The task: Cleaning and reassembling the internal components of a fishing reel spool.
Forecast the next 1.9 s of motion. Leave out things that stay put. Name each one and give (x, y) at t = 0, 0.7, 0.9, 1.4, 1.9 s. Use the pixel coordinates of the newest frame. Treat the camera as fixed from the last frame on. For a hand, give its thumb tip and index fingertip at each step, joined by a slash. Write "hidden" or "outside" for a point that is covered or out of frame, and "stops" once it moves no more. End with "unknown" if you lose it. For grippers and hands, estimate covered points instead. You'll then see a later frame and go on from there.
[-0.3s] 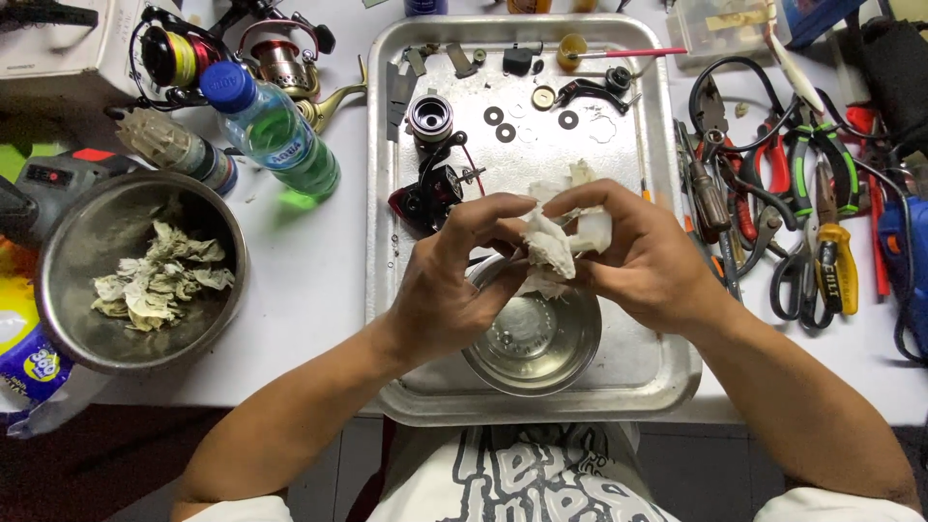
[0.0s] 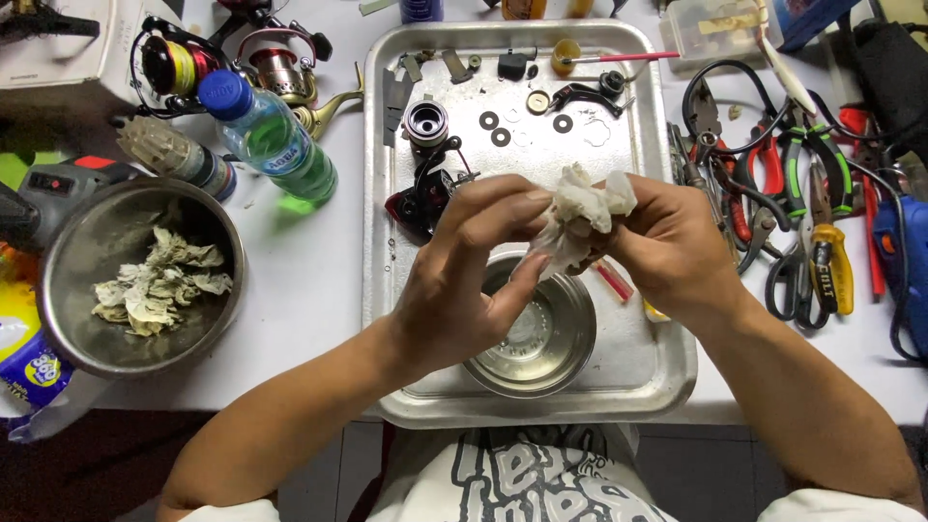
crumpled white tissue around a small reel part: (580, 215) (570, 243) (571, 243) (553, 230) (545, 236)
left hand: (547, 251)/(537, 202) (549, 251)/(553, 238) (543, 246)/(559, 227) (530, 226)/(543, 207) (533, 236)/(531, 211)
right hand: (579, 225)/(563, 214) (560, 246)/(553, 245) (562, 243)/(548, 246) (576, 242)/(537, 237) (552, 248)/(558, 204)

